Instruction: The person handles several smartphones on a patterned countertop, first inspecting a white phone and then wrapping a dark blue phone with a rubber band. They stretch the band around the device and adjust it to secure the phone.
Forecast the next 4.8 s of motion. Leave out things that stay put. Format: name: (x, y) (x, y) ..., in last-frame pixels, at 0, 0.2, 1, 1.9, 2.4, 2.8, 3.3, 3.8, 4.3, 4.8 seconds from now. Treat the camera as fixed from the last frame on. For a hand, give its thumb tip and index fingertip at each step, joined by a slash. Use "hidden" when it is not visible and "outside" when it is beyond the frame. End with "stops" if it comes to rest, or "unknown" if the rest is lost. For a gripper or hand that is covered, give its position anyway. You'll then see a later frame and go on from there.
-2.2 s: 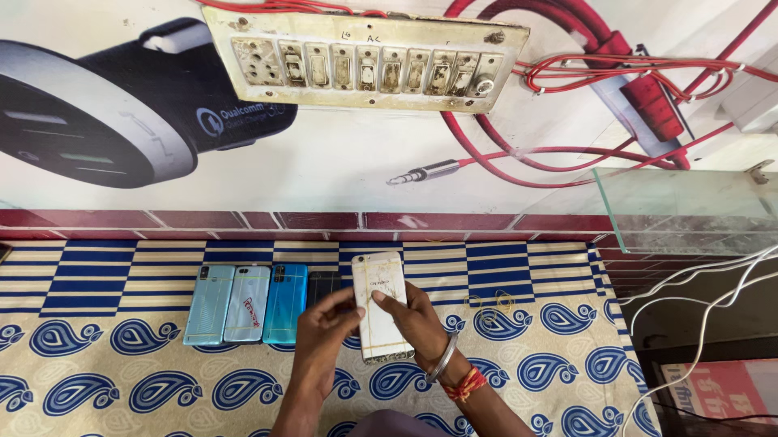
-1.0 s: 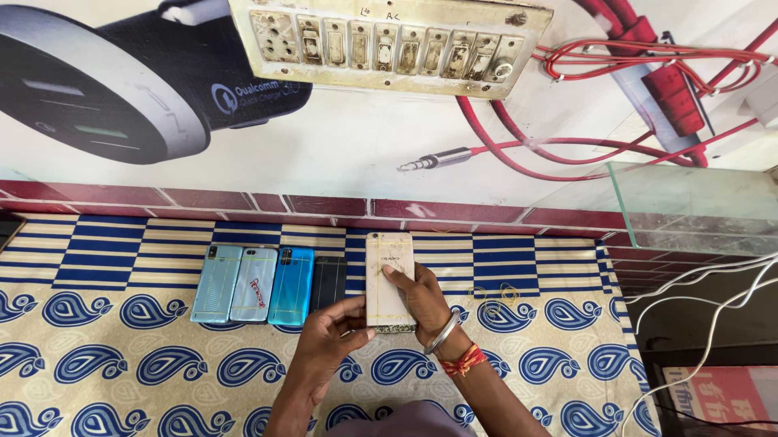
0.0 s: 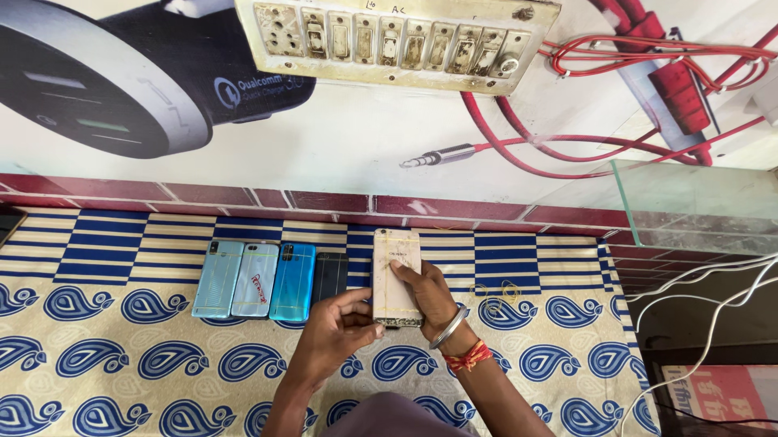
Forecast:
white smartphone with rubber bands: (396, 277) (398, 276) (402, 276) (403, 275) (401, 284) (400, 288) (397, 289) (387, 292) (386, 297) (380, 302)
left hand: (383, 330)/(379, 296) (386, 331)/(379, 292) (384, 326)/(382, 291) (388, 325)/(383, 292) (386, 333)/(380, 303) (385, 336)/(378, 308) (385, 336)/(368, 297) (381, 335)/(366, 303) (378, 331)/(365, 310) (370, 329)/(358, 309)
right hand: (395, 263)/(387, 266) (396, 262)/(388, 264) (399, 263)/(391, 265) (401, 262)/(395, 262) (397, 272)/(390, 275) (397, 276)/(390, 276) (392, 276)/(386, 278) (377, 291)/(380, 281) (373, 296)/(378, 285) (373, 297)/(373, 290)

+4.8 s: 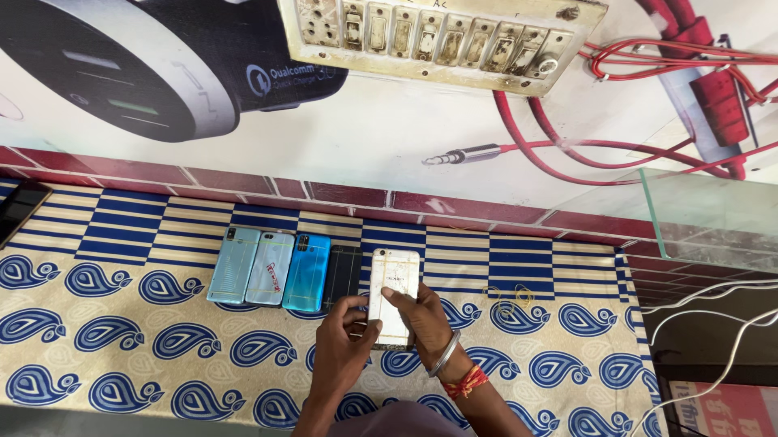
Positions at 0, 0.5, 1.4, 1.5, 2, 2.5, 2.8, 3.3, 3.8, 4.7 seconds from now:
white smartphone with rubber bands: (393, 299) (382, 308) (351, 338) (353, 334) (354, 330) (358, 325) (360, 320) (389, 290) (391, 286) (371, 303)
left hand: (381, 324)/(370, 305) (369, 313)/(357, 299) (336, 318)/(322, 292) (337, 314)/(326, 287) (333, 308)/(324, 300) (348, 306)/(334, 292) (348, 309)/(350, 306) (369, 335)/(372, 344) (364, 335)/(372, 334) (332, 321)/(347, 306)
right hand: (386, 293)/(386, 286) (381, 298)/(375, 298) (344, 329)/(342, 319) (347, 326)/(345, 317) (351, 323)/(345, 314) (358, 320)/(353, 311) (359, 311)/(355, 308) (392, 279)/(388, 279) (397, 272)/(393, 273) (371, 288)/(365, 287)

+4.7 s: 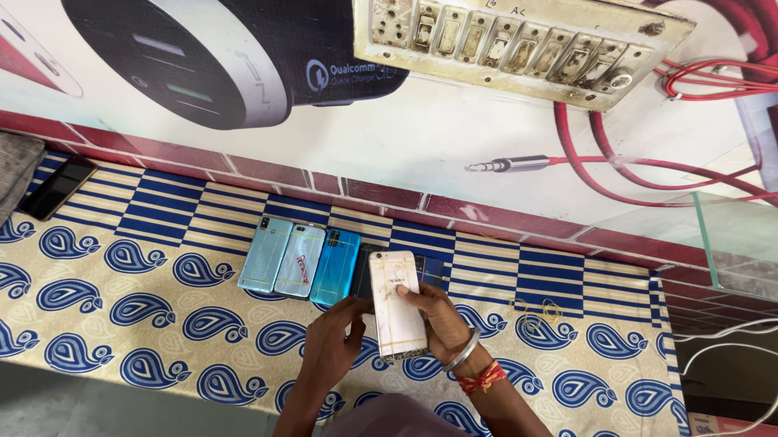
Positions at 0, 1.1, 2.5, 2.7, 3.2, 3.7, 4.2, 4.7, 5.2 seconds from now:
white smartphone with rubber bands: (397, 305) (389, 323) (383, 332) (382, 330) (384, 317) (384, 317) (381, 315) (378, 315) (376, 310)
left hand: (358, 320)/(373, 306) (348, 279)/(364, 267) (346, 285)/(352, 290) (347, 282)/(353, 291) (372, 304)/(369, 294) (372, 311)/(368, 293) (368, 314)/(357, 299) (369, 315)/(362, 312) (373, 304)/(361, 288)
right hand: (400, 290)/(391, 288) (388, 310)/(377, 304) (378, 321)/(369, 311) (377, 319)/(368, 313) (383, 306)/(375, 303) (390, 300)/(382, 298) (381, 307)/(378, 295) (379, 311)/(375, 294) (386, 299)/(377, 281)

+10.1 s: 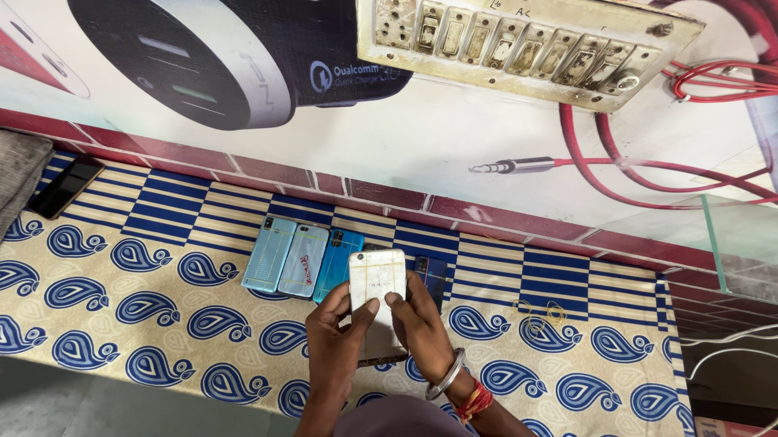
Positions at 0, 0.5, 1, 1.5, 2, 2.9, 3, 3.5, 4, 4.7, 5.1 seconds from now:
right hand: (390, 295)/(384, 279) (390, 293)/(384, 280) (394, 292)/(386, 281) (399, 289)/(388, 279) (399, 288)/(389, 283) (400, 282)/(394, 284) (401, 282)/(393, 282) (409, 287)/(394, 282) (423, 284)/(401, 293) (395, 290)/(384, 285) (397, 294)/(384, 284)

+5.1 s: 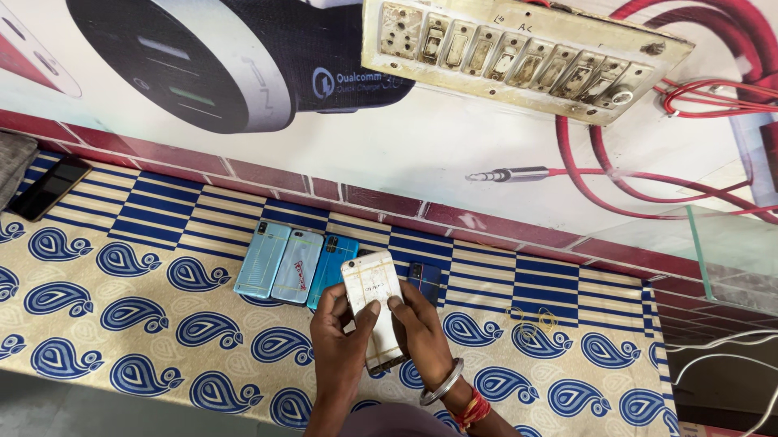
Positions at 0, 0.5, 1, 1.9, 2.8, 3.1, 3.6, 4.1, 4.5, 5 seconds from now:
right hand: (393, 300)/(380, 290) (394, 304)/(385, 281) (394, 303)/(389, 272) (394, 302)/(393, 271) (393, 297)/(391, 275) (396, 303)/(390, 274) (398, 295)/(392, 273) (396, 291)/(390, 279) (416, 297)/(405, 288) (397, 302)/(387, 288)

